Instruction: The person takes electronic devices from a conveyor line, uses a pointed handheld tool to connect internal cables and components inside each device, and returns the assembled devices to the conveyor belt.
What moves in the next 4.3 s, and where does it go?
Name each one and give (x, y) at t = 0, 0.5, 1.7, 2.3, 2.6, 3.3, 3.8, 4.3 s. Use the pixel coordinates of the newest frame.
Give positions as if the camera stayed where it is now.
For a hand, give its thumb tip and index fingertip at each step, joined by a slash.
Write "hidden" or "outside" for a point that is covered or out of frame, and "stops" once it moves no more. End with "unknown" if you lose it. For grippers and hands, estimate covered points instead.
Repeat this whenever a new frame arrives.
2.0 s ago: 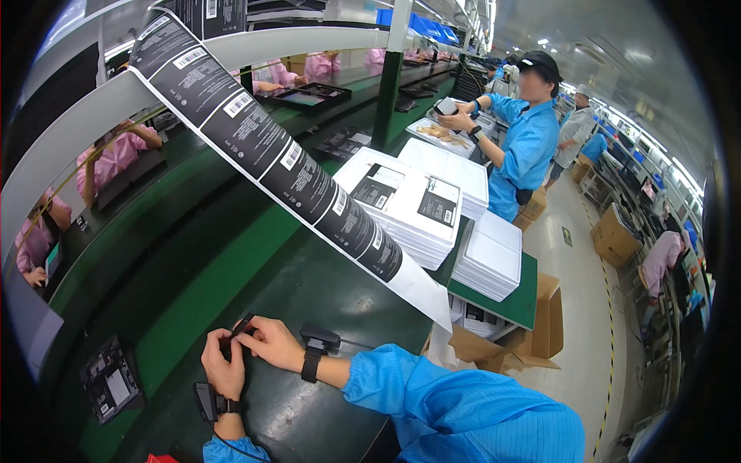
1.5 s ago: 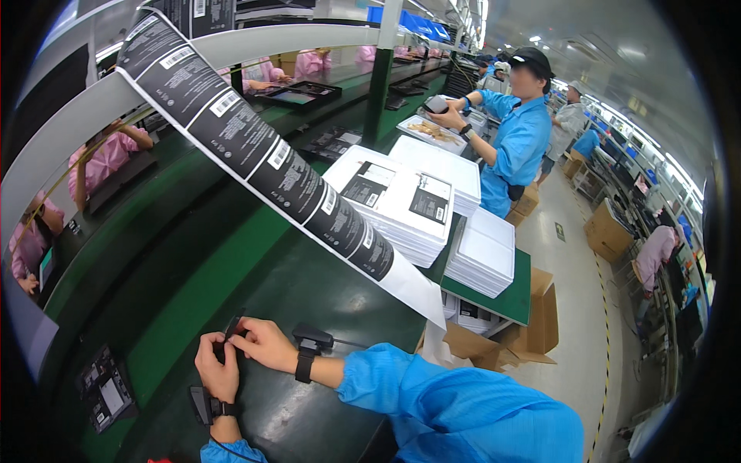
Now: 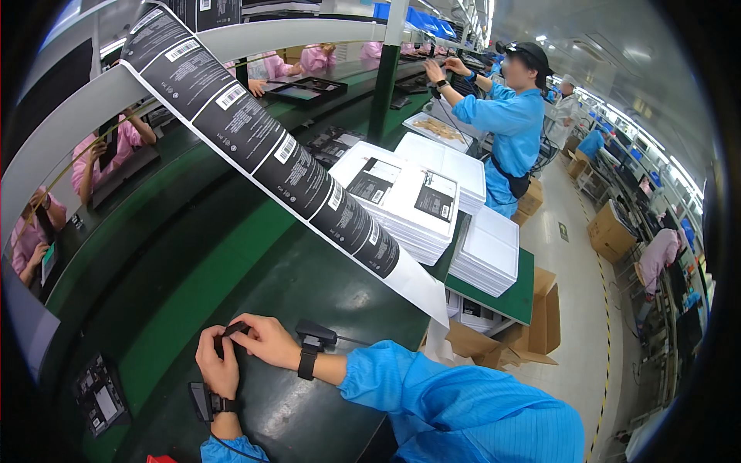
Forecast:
black tweezers: (235, 329) (233, 324) (269, 281) (257, 295) (254, 302) (249, 305) (247, 317) (261, 309)
left hand: (223, 338)/(222, 332) (224, 336)/(221, 324) (235, 334)/(234, 333) (234, 337)/(231, 335) (241, 332)/(237, 330) stops
right hand: (232, 334)/(232, 327) (231, 337)/(236, 333) (266, 292)/(267, 271) (258, 307)/(256, 291) (257, 314)/(254, 302) (250, 326)/(248, 313) (253, 327)/(251, 319) (256, 324)/(259, 317)

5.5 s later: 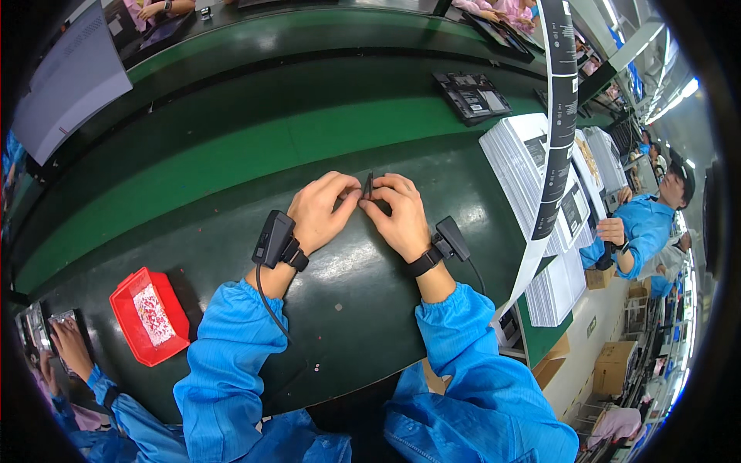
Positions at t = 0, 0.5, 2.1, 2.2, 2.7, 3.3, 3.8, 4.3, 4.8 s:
black tweezers: (369, 186) (365, 183) (372, 179) (371, 181) (368, 191) (364, 190) (378, 182) (398, 177) (390, 185)
right hand: (366, 204)/(371, 197) (364, 204)/(371, 195) (365, 202)/(370, 192) (364, 203)/(370, 193) (365, 204)/(368, 193) (367, 200)/(371, 187) (371, 193)/(373, 183) (380, 187)/(376, 177) (378, 190)/(371, 182)

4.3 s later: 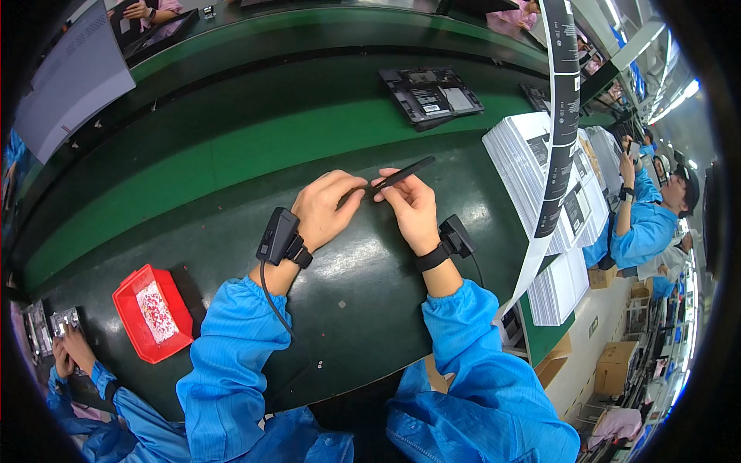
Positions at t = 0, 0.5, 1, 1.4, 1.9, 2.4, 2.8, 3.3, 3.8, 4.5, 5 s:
black tweezers: (402, 175) (394, 183) (391, 185) (394, 183) (412, 173) (480, 110) (470, 105) (478, 208) (491, 308) (400, 359) (387, 372)
open-backed tablet with exposed battery: (431, 95) (431, 95) (431, 95) (431, 95) (431, 95) (431, 95) (444, 79) (393, 224) (358, 343) (357, 389) (356, 383)
left hand: (360, 193)/(362, 182) (362, 198)/(362, 187) (364, 197)/(363, 187) (362, 196)/(361, 187) (365, 199)/(362, 188) (380, 153)/(360, 122) (370, 131)/(341, 114) (301, 287)/(293, 261) (345, 297)/(337, 279) (338, 364)/(341, 355) (333, 366)/(337, 357)
right hand: (384, 185)/(380, 175) (382, 188)/(376, 180) (381, 188)/(374, 180) (379, 191)/(373, 181) (399, 170)/(389, 174) (472, 101)/(468, 106) (462, 104)/(451, 106) (476, 205)/(458, 206) (477, 306)/(470, 299) (374, 361)/(371, 343) (364, 373)/(367, 358)

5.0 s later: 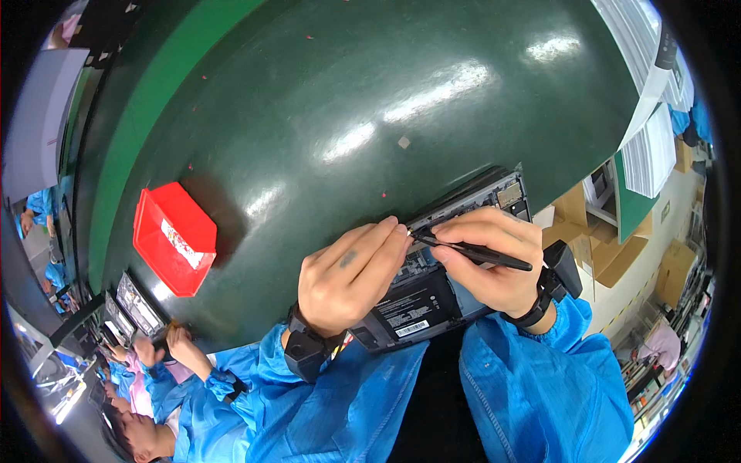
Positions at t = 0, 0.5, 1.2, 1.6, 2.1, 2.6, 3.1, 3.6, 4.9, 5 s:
black tweezers: (472, 251) (470, 252) (484, 254) (481, 242) (490, 239) (493, 232) (496, 226) (493, 221) (486, 228) (487, 228)
open-backed tablet with exposed battery: (428, 272) (427, 268) (422, 279) (414, 286) (417, 283) (419, 278) (420, 278) stops
left hand: (397, 243)/(400, 231) (396, 243)/(398, 230) (392, 251)/(395, 244) (169, 257)/(160, 248) (411, 243)/(406, 219) (417, 234)/(417, 219) (408, 245)/(403, 232) (408, 240)/(404, 226) (401, 232)/(397, 222) (400, 239)/(400, 224)
right hand: (439, 252)/(443, 231) (435, 253)/(438, 235) (449, 258)/(452, 239) (447, 248)/(450, 231) (461, 246)/(465, 229) (460, 236)/(464, 218) (461, 232)/(462, 216) (462, 224)/(462, 213) (454, 229)/(453, 216) (454, 228)/(453, 215)

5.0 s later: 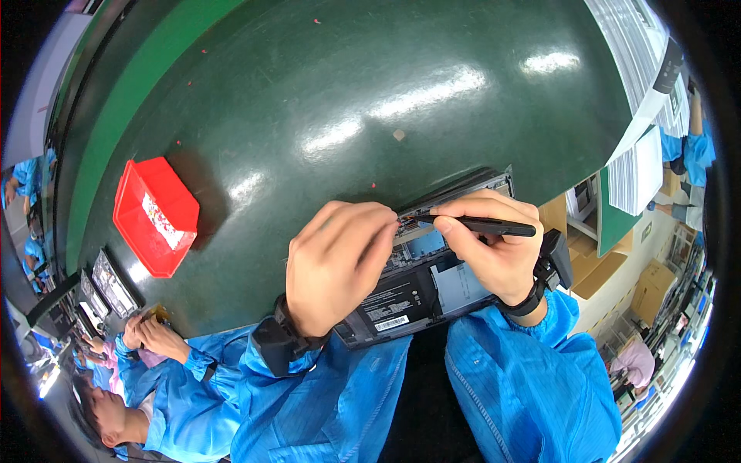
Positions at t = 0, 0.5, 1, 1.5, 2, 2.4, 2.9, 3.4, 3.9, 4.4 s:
black tweezers: (475, 226) (475, 221) (468, 238) (456, 242) (476, 233) (501, 203) outside outside hidden hidden
open-backed tablet with exposed battery: (410, 267) (408, 266) (407, 267) (403, 264) (403, 265) (403, 259) outside outside stops
left hand: (387, 230)/(389, 215) (374, 254)/(398, 222) (378, 248)/(389, 231) (375, 249)/(386, 232) (267, 278)/(259, 270) (339, 300)/(283, 235) (210, 47)/(200, 38) outside outside outside
right hand: (442, 223)/(442, 209) (443, 218)/(444, 205) (433, 241)/(435, 221) (422, 237)/(423, 224) (439, 233)/(442, 218) (462, 206)/(463, 191) outside outside outside outside

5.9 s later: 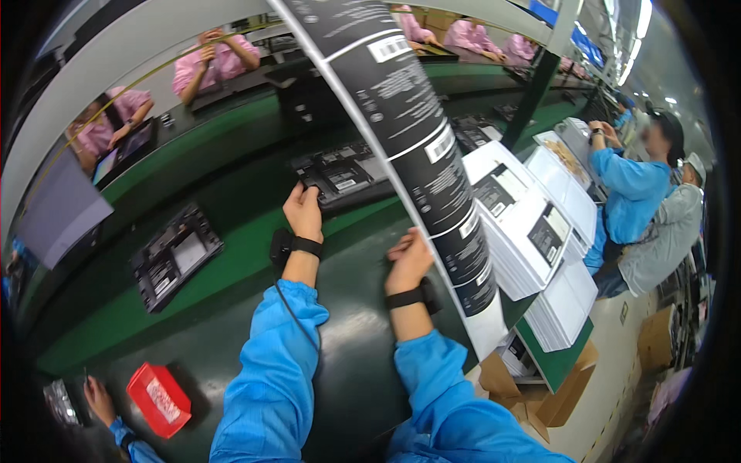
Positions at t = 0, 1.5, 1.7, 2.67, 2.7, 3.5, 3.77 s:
black tweezers: hidden (393, 381) (380, 404) (360, 422) stops
open-backed tablet with exposed battery: (345, 175) (316, 444) (317, 439) (324, 431) stops
left hand: (315, 186)/(314, 177) (332, 414)/(326, 408) (329, 411)/(326, 407) (321, 420)/(318, 413) stops
right hand: (417, 231)/(407, 234) (394, 377)/(385, 373) (364, 410)/(367, 404) (342, 423)/(341, 413) stops

